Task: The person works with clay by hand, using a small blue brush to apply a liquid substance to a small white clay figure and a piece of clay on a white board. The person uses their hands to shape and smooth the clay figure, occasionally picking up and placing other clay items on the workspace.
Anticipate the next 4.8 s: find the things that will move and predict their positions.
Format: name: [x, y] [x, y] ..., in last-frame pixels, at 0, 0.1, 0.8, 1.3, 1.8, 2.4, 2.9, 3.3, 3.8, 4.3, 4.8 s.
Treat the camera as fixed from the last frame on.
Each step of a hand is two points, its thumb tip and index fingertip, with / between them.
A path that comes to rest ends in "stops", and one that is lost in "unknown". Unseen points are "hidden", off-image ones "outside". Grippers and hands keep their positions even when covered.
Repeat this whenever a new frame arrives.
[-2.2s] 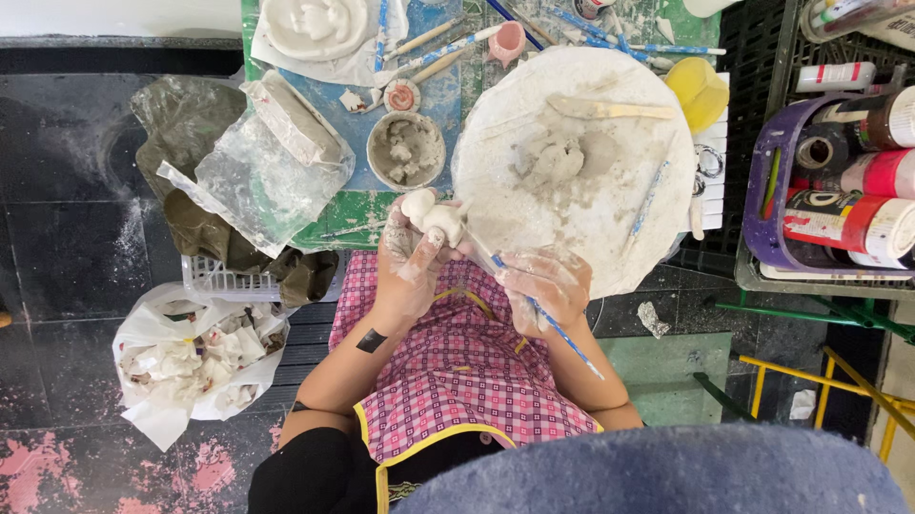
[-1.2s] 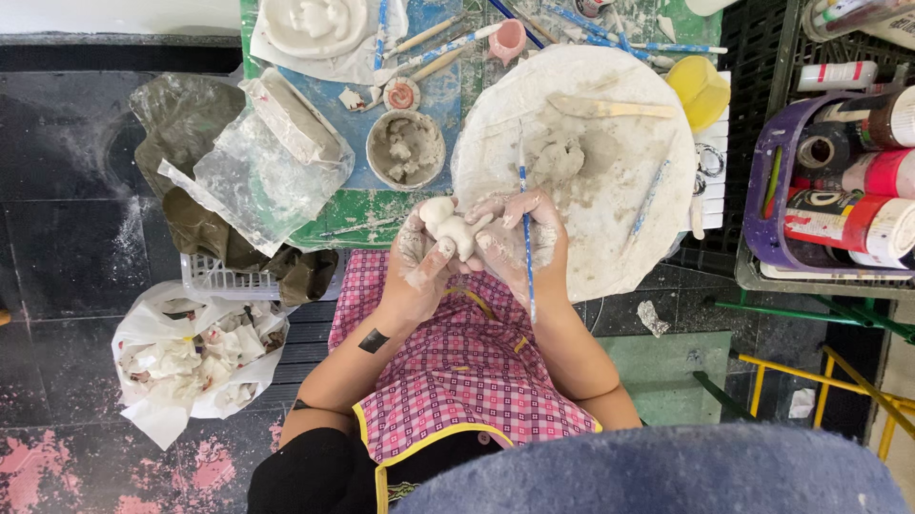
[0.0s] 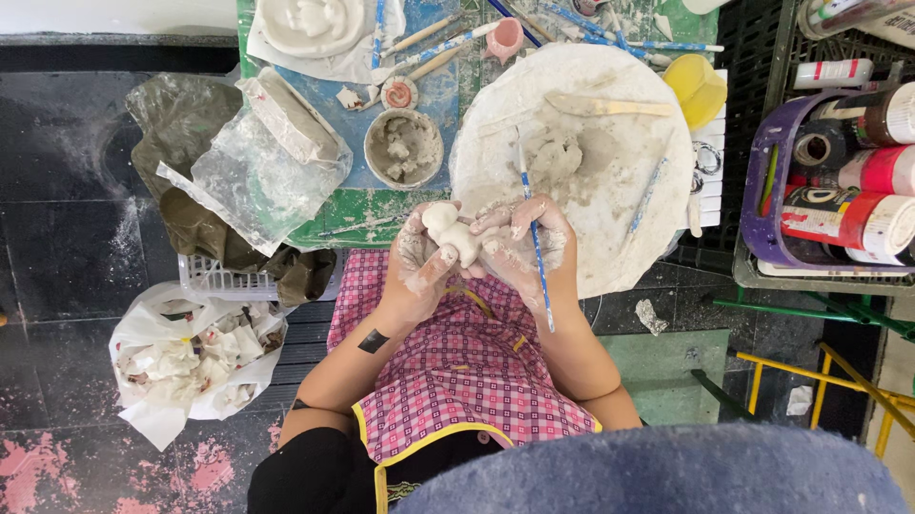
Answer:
small white clay figure: [452, 231] [450, 231] [440, 227] [452, 242] [454, 245] [410, 226] [411, 226] [413, 226] [420, 226] stops
thin blue paintbrush: [535, 231] [530, 231] [589, 264] [550, 266] [572, 275] [642, 241] [639, 233] [639, 231] [640, 212] [639, 221] [645, 195]
left hand: [450, 248]/[452, 206] [448, 248]/[450, 206] [439, 246]/[436, 199] [453, 263]/[456, 213] [458, 269]/[451, 218] [408, 241]/[408, 195] [412, 242]/[408, 198] [417, 243]/[409, 198] [427, 243]/[409, 197] stops
right hand: [487, 243]/[519, 232] [481, 248]/[515, 233] [552, 238]/[552, 231] [497, 264]/[502, 244] [517, 282]/[536, 235] [680, 216]/[643, 261] [694, 218]/[635, 257] [671, 219]/[635, 243] [671, 215]/[631, 226] [689, 223]/[643, 230] [718, 222]/[669, 179]

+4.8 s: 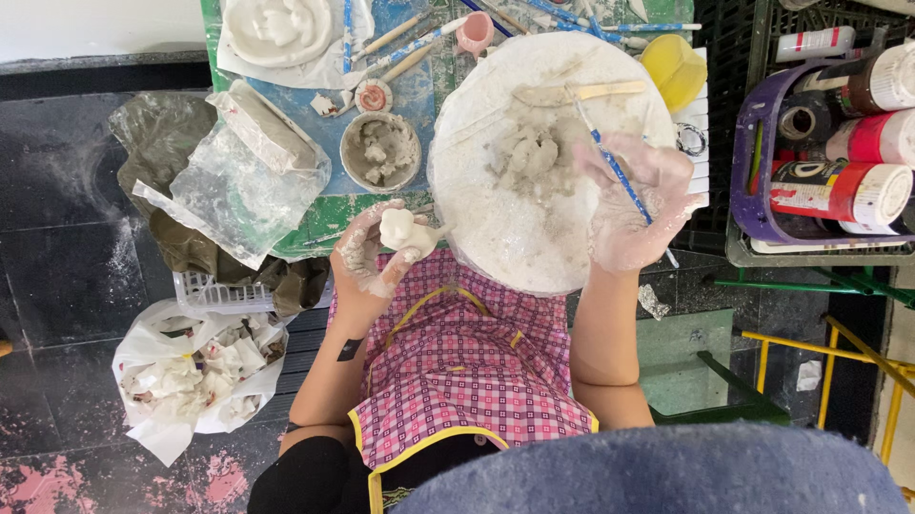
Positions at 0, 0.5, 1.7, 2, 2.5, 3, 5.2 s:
small white clay figure: [407, 233] [412, 233] [440, 225] [448, 229] [449, 229] [439, 228] [440, 201]
thin blue paintbrush: [625, 183] [611, 208] [589, 233] [587, 229] [612, 230] [602, 236] outside
left hand: [416, 250]/[395, 204] [423, 251]/[403, 205] [417, 219]/[450, 207] [429, 222]/[461, 212] [430, 225]/[460, 215] [440, 244]/[440, 204] [417, 205]/[448, 181]
right hand: [699, 205]/[648, 165] [714, 207]/[686, 136] [583, 235]/[603, 224] [582, 227]/[604, 220] [608, 230]/[625, 221] [608, 238]/[622, 227] outside

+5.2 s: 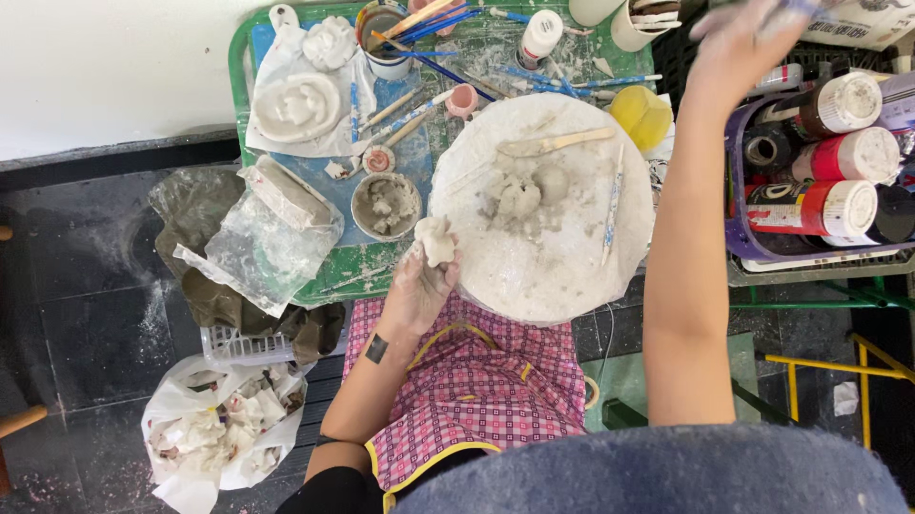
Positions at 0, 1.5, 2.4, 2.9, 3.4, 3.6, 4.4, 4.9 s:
small white clay figure: [435, 240] [440, 251] [439, 257] [435, 258] [437, 265] [437, 271] [443, 290] [447, 293]
thin blue paintbrush: [783, 17] [551, 260] [564, 261] [572, 274] [581, 268] [615, 259] [619, 259] [589, 268]
left hand: [414, 245]/[442, 222] [419, 256]/[448, 232] [429, 270]/[441, 234] [424, 271]/[442, 239] [442, 283]/[438, 242] [452, 291]/[433, 247] [456, 305]/[445, 269] [449, 311]/[447, 277]
right hand: outside [549, 258]/[552, 253] [564, 261]/[561, 259] [573, 273]/[570, 272] [580, 273]/[577, 269] [615, 258]/[611, 257] [612, 261]/[607, 257] [592, 273]/[586, 268]

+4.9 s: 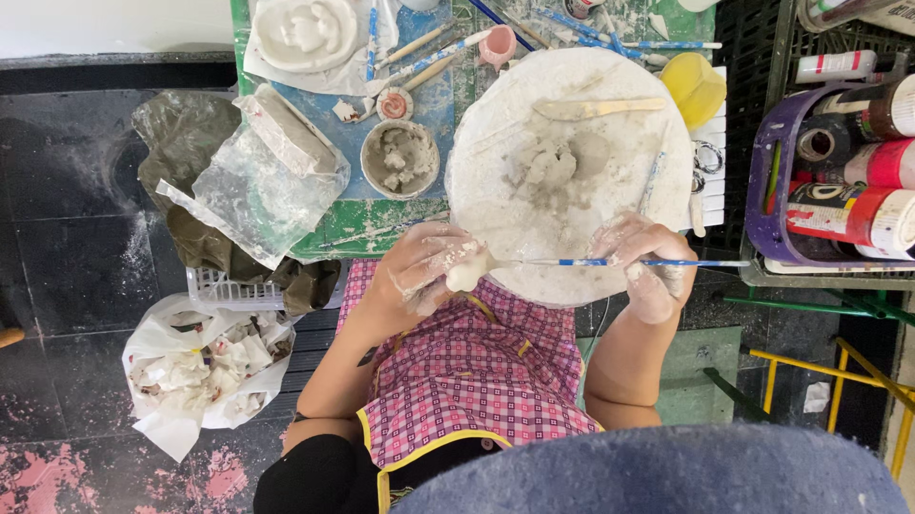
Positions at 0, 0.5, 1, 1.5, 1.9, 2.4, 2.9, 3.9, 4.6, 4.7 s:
small white clay figure: [467, 270] [474, 276] [472, 275] [473, 272] [470, 267] [475, 271] [470, 266] [473, 266] [453, 247] [444, 242]
thin blue paintbrush: [626, 261] [622, 261] [560, 249] [555, 253] [636, 263] [586, 241] [606, 236] [580, 264] [723, 229] [698, 227]
left hand: [466, 288]/[471, 254] [470, 296]/[483, 258] [472, 296]/[476, 255] [471, 298]/[476, 256] [475, 296]/[478, 236] [464, 297]/[478, 243] [453, 289]/[474, 238] [456, 284]/[475, 230] [438, 259]/[454, 212] [428, 254]/[447, 210]
right hand: [630, 267]/[622, 260] [631, 267]/[617, 258] [507, 284]/[549, 267] [514, 281]/[549, 271] [636, 272]/[617, 250] [600, 234]/[576, 244] [626, 230]/[602, 236] [568, 266]/[572, 256] [729, 225]/[729, 226] [700, 227]/[706, 228]

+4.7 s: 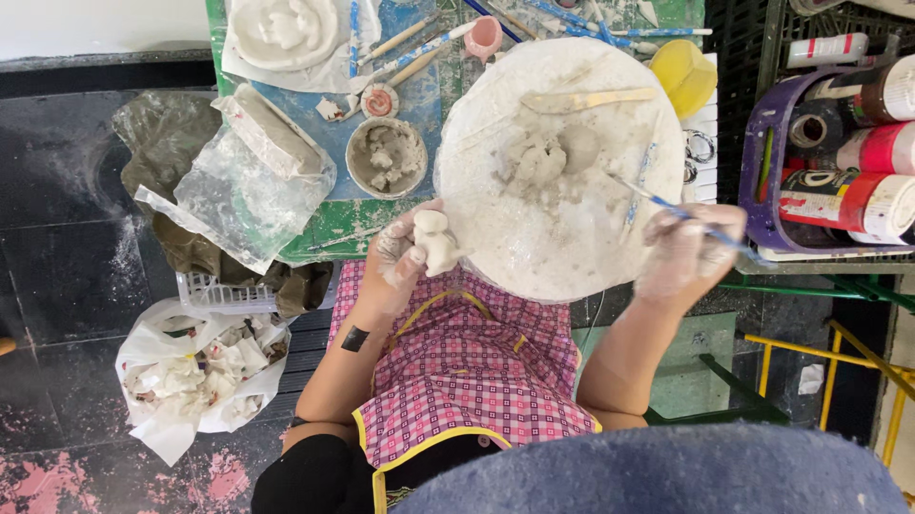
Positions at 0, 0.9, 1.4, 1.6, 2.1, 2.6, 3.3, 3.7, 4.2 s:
small white clay figure: [435, 240] [451, 234] [418, 197] [428, 167] [460, 109] [471, 107] [458, 132] [453, 132] [491, 175]
thin blue paintbrush: [691, 218] [624, 195] [649, 221] [644, 230] [645, 236] [644, 236] hidden hidden [663, 167]
left hand: [417, 253]/[438, 207] [434, 238]/[455, 204] [423, 212]/[396, 160] [439, 188]/[401, 135] [465, 132]/[438, 79] [475, 132]/[450, 77] [462, 156]/[440, 113] [452, 152]/[436, 120] [464, 175]/[491, 155]
right hand: [692, 219]/[699, 219] [652, 204]/[633, 189] [677, 239]/[648, 218] [667, 246]/[637, 222] [662, 250]/[638, 226] [659, 248]/[635, 224] outside outside [681, 161]/[675, 164]

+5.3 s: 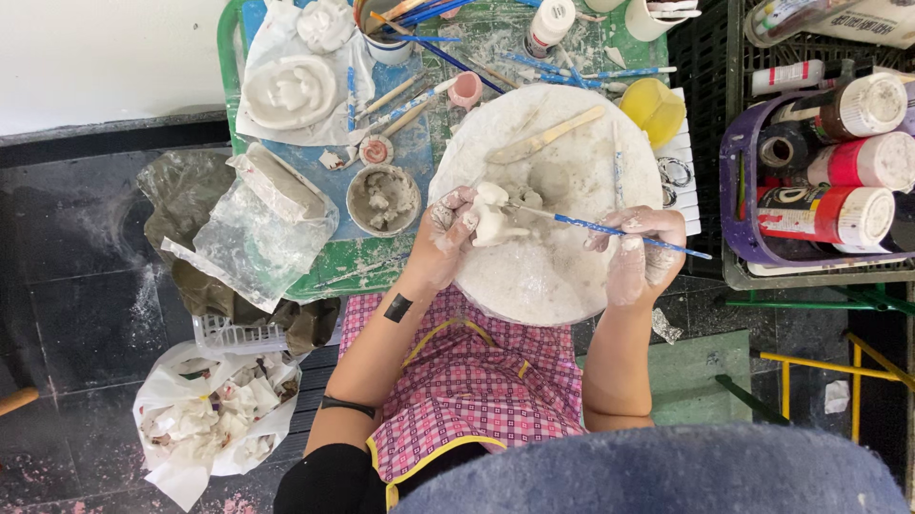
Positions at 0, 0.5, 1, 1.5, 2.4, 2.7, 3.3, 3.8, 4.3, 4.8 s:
thin blue paintbrush: [608, 230] [601, 241] [635, 243] [601, 243] [628, 254] [640, 268] [603, 283] stops
left hand: [474, 214]/[479, 197] [475, 219]/[480, 198] [477, 218]/[483, 200] [478, 219]/[485, 199] [484, 219]/[488, 190] [492, 238]/[479, 192] stops
right hand: [627, 233]/[633, 225] [615, 243]/[627, 234] [651, 249]/[660, 237] [610, 250]/[622, 235] [638, 263]/[654, 250] [660, 280]/[670, 266] [622, 296]/[634, 279] [613, 295]/[627, 282] stops

